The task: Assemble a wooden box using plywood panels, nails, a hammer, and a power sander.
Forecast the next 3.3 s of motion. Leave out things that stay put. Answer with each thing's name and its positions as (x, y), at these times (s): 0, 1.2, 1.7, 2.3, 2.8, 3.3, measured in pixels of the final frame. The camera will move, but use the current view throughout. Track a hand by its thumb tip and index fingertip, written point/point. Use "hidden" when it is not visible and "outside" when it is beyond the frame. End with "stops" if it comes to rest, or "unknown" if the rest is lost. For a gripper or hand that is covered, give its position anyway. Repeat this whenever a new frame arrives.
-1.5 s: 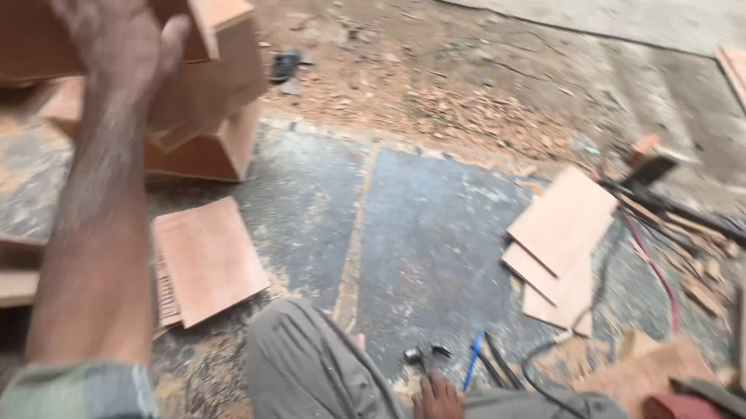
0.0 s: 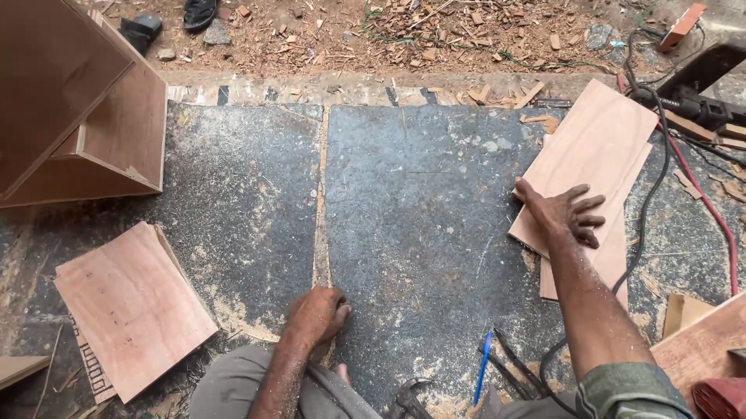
long plywood panel with oval grain: (585, 166) (376, 290) (383, 328) (390, 338) (462, 359) (411, 330)
left hand: (348, 309)/(343, 307) (362, 336)/(358, 310) (344, 365)/(372, 336) (354, 370)/(376, 345) (393, 357)/(388, 350) (392, 363)/(424, 350)

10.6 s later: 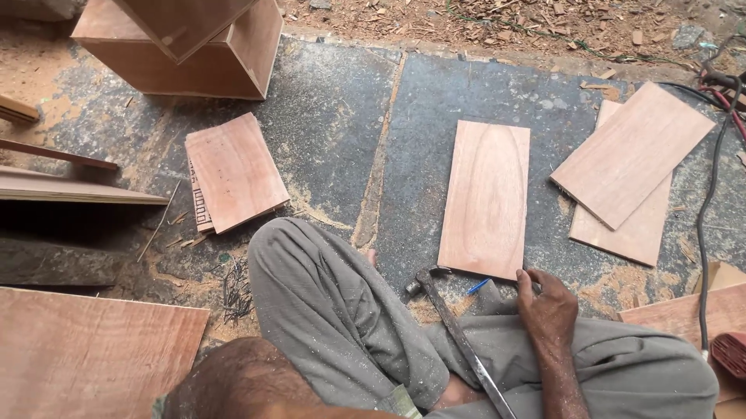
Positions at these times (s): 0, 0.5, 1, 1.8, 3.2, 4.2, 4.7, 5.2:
long plywood panel with oval grain: (486, 198) (486, 198) (486, 198) (486, 198) (472, 174) (497, 163) (431, 136) (431, 136)
short reddish plywood panel: (238, 171) (238, 171) (216, 162) (254, 130) (374, 169) (424, 180) (448, 202) (448, 202)
right hand: (520, 271)/(528, 268) (506, 254)/(533, 252) (485, 250)/(513, 246) (485, 247)/(509, 236) (479, 233)/(504, 207) (517, 207)/(517, 207) (463, 249)/(475, 250) (363, 352)/(342, 329)

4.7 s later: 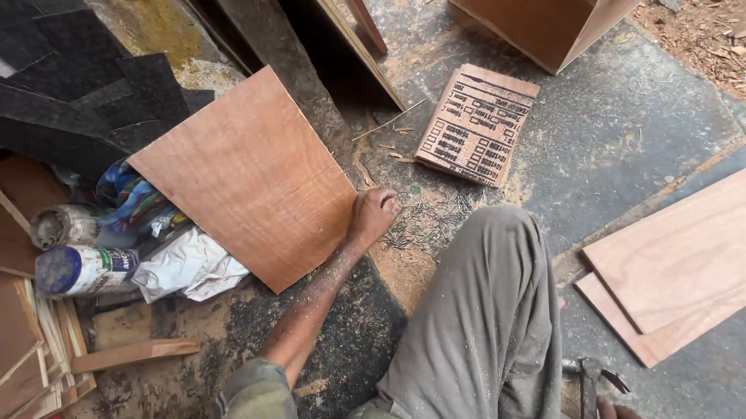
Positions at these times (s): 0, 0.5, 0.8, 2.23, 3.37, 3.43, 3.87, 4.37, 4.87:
left hand: (396, 198)/(399, 192) (401, 215)/(408, 218) (405, 219)/(408, 228) (589, 249)/(599, 245) (617, 291)/(625, 288) (636, 300)/(640, 296) (642, 298)/(651, 295) (653, 309)/(662, 303) (643, 329)/(650, 320)
right hand: (609, 387)/(619, 398) (499, 411)/(494, 373) (598, 403)/(609, 392) (548, 404)/(549, 410) (657, 376)/(704, 366) (665, 383)/(708, 374) (674, 384)/(704, 373) unknown

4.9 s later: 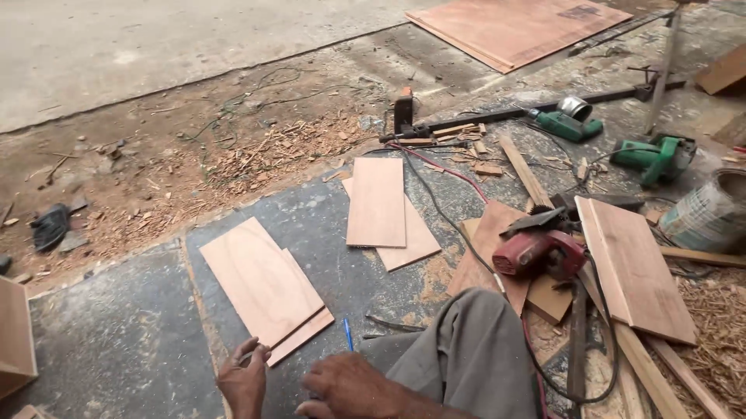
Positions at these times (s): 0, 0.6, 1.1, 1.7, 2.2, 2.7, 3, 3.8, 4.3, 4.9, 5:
claw hammer: hidden (343, 398) (366, 349) (311, 324) (309, 329) (340, 387) (361, 356) (359, 357) (353, 360) (329, 402) (332, 388)
small steel nail: (245, 358) (269, 340) (288, 327) (292, 322) (292, 326) hidden hidden hidden hidden hidden hidden
left hand: (261, 347)/(257, 338) (277, 327)/(268, 314) (289, 323)/(280, 307) (290, 325)/(282, 313) (288, 323)/(281, 315) (189, 347)/(183, 326) outside outside outside outside outside
right hand: outside/(315, 401) (350, 417)/(358, 403) (377, 358)/(381, 381) (330, 343)/(338, 329) (328, 346)/(338, 334) (359, 398)/(365, 402) (386, 366)/(396, 370) (390, 360)/(399, 364) (385, 362)/(395, 367) (355, 402)/(366, 412) (360, 399)/(366, 404)

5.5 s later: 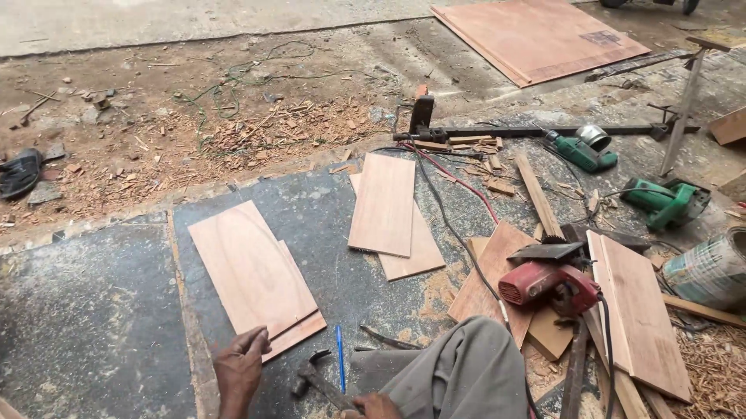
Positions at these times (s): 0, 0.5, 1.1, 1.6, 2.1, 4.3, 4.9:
long plywood panel with oval grain: (248, 270) (248, 270) (248, 270) (248, 270) (248, 270) (148, 316) (110, 309)
short reddish plywood panel: (300, 326) (300, 326) (300, 326) (300, 326) (300, 326) (265, 306) (302, 299)
claw hammer: (326, 388) (329, 410) (327, 395) (289, 335) (291, 354) (318, 400) (318, 400)
small steel nail: hidden hidden hidden hidden hidden (226, 325) (194, 338)
small steel nail: hidden (241, 354) (250, 347) (252, 347) (255, 347) (201, 374) (150, 395)
left hand: (261, 331)/(262, 324) (244, 350)/(235, 333) (256, 341)/(248, 327) (257, 342)/(252, 330) (256, 342)/(253, 334) (174, 400)/(169, 376) (102, 378)/(82, 355)
right hand: (346, 410)/(357, 409) outside/(354, 410) (337, 412)/(349, 414) (303, 357)/(315, 344) (304, 369)/(312, 352) (271, 311)/(316, 282) (326, 311)/(329, 300)

